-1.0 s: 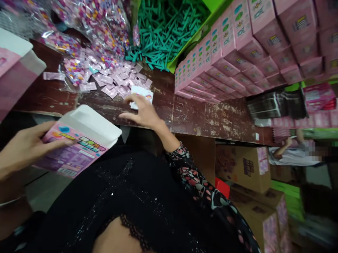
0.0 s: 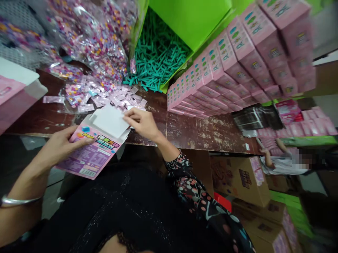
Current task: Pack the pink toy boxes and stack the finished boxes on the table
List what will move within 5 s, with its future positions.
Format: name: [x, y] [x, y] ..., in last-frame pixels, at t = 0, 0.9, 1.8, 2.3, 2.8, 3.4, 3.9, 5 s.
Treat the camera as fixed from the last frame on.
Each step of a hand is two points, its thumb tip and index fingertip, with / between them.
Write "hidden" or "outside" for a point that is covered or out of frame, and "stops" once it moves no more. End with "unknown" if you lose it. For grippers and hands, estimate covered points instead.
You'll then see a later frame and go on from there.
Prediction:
pink toy box: [92, 148] [77, 146] [73, 144] [76, 147] [74, 142] [87, 139] [90, 140] [65, 157]
teal plastic tool: hidden [153, 91] [126, 71] outside outside [74, 79] hidden hidden
white plastic pegboard: hidden hidden hidden hidden outside [69, 106] hidden hidden
left hand: [94, 137]/[88, 136] [77, 132]/[71, 135] [67, 135]/[66, 135] [74, 130]/[75, 132] [69, 127]/[68, 133] [79, 130]/[72, 130] [80, 130]/[75, 130] [62, 144]/[58, 147]
right hand: [117, 118]/[124, 121] [152, 88]/[151, 88] [125, 81]/[127, 76] outside outside [71, 98]/[83, 95] [102, 116]/[93, 119] unknown

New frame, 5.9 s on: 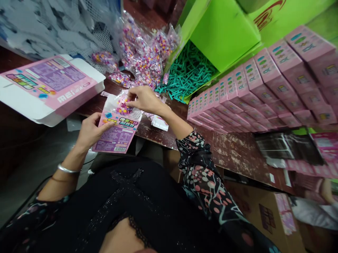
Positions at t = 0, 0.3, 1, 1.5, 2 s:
pink toy box: [117, 129] [117, 128] [119, 116] [124, 118] [126, 122]
left hand: [115, 122]/[108, 121] [116, 122]/[109, 119] [114, 118]/[102, 108] [120, 121]/[110, 112] [123, 120]/[112, 109]
right hand: [129, 102]/[131, 101] [119, 107]/[125, 110] [148, 98]/[146, 100] [145, 107]/[142, 105] [146, 114]/[144, 121]

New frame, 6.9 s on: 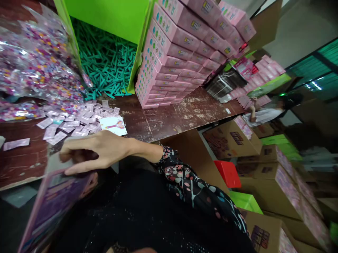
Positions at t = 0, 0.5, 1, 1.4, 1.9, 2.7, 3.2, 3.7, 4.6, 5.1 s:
pink toy box: [55, 200] [77, 179] [70, 167] [81, 175] [85, 181] [87, 184] [58, 186] [67, 200] [77, 182] [57, 192]
white instruction card: [114, 126] [114, 126] [114, 126] [114, 126] [114, 126] [114, 126] [114, 126] [114, 128] [91, 137] hidden
right hand: [69, 166]/[63, 173] [97, 183]/[97, 172] [79, 149]/[71, 122] [71, 143]/[79, 149] [69, 163]/[84, 158] [82, 166]/[70, 168] [83, 161]/[95, 158] [122, 140]/[117, 131] [97, 129]/[103, 133] [76, 124]/[72, 123]

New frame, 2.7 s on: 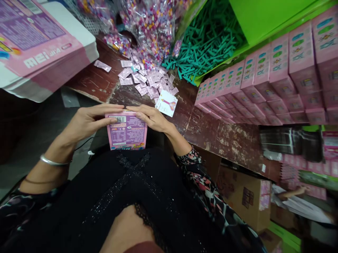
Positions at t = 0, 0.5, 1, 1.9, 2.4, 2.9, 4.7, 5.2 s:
pink toy box: [127, 131] [111, 116] [108, 130] [120, 122] [105, 118] [103, 112] [112, 111] [112, 112]
white instruction card: [167, 103] [167, 103] [165, 102] [155, 97] hidden hidden hidden hidden
teal plastic tool: hidden hidden hidden hidden hidden hidden outside [136, 42]
bag of colorful beads: [96, 10] [96, 10] [96, 10] [96, 10] [96, 10] [96, 10] [92, 9] [125, 53]
left hand: [117, 121]/[121, 112] [111, 128]/[95, 90] [114, 127]/[108, 119] [125, 115]/[120, 110] [110, 108]/[105, 105] [110, 102]/[105, 101] [113, 93]/[113, 98] [112, 94]/[111, 100]
right hand: [134, 115]/[123, 109] [138, 112]/[140, 115] [163, 116]/[165, 106] [165, 95]/[161, 100] [144, 77]/[140, 74] [147, 67]/[145, 72] [93, 10]/[98, 11] [133, 49]/[139, 47]

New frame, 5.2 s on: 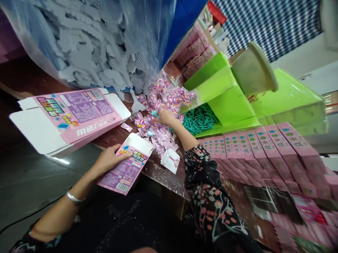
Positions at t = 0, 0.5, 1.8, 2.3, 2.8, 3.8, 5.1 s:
pink toy box: [126, 167] [126, 166] [142, 171] [134, 173] [131, 162] [127, 172] [134, 176]
teal plastic tool: [155, 114] [130, 88] hidden hidden hidden hidden hidden
bag of colorful beads: hidden hidden hidden hidden hidden [137, 119] [147, 158]
left hand: [132, 153]/[125, 154] [133, 152]/[126, 152] [147, 163]/[136, 158] [133, 182]/[115, 160] [133, 155]/[118, 154] [136, 159]/[124, 157] [140, 167]/[131, 161]
right hand: [152, 118]/[156, 116] [136, 95]/[136, 94] [153, 157]/[150, 162] [185, 149]/[178, 145] [186, 144]/[182, 143] [140, 123]/[138, 117] [147, 154]/[150, 157]

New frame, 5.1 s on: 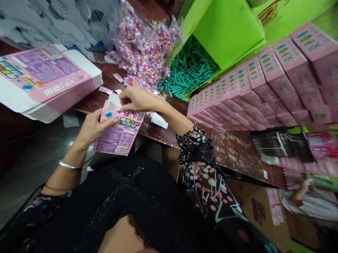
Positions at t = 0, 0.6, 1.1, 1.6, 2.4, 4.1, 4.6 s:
pink toy box: [118, 130] [126, 132] [132, 133] [139, 141] [142, 144] outside outside
left hand: [119, 119]/[113, 118] [126, 120]/[118, 117] [129, 122]/[114, 106] [134, 123]/[130, 124] [143, 124]/[141, 122] unknown
right hand: [124, 108]/[127, 109] [133, 116]/[128, 119] [150, 110]/[147, 103] [152, 124]/[151, 128] [149, 128]/[141, 126] outside outside

